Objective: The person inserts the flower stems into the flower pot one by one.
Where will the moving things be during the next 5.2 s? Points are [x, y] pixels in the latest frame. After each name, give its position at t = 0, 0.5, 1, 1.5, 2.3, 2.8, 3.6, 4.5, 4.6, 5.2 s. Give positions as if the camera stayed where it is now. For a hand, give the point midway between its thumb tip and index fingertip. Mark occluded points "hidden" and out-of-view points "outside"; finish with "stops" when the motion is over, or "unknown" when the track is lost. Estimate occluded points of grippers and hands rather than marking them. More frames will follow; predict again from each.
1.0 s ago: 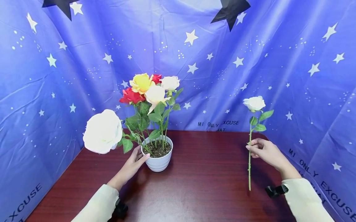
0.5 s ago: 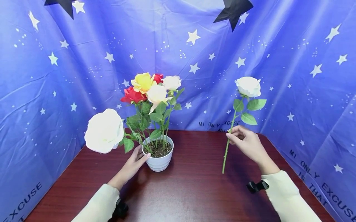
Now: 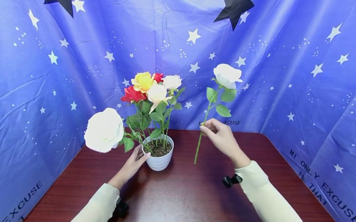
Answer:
white rose with leafy stem: [214, 102] [191, 95] [174, 98] [167, 100] [164, 115] [171, 110] [168, 110] [170, 110] stops
right hand: [204, 128] [179, 122] [165, 124] [161, 130] [163, 135] [163, 135] [161, 136] [163, 134] [163, 134] [155, 140]

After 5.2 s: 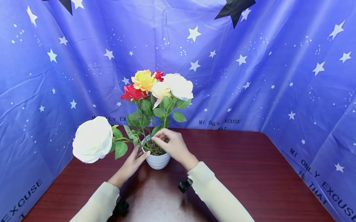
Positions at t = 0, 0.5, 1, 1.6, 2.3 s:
large white rose with leafy stem: [109, 140] [133, 119] [152, 104] [148, 102] hidden
right hand: [155, 139] [143, 138] [151, 132] [150, 131] unknown

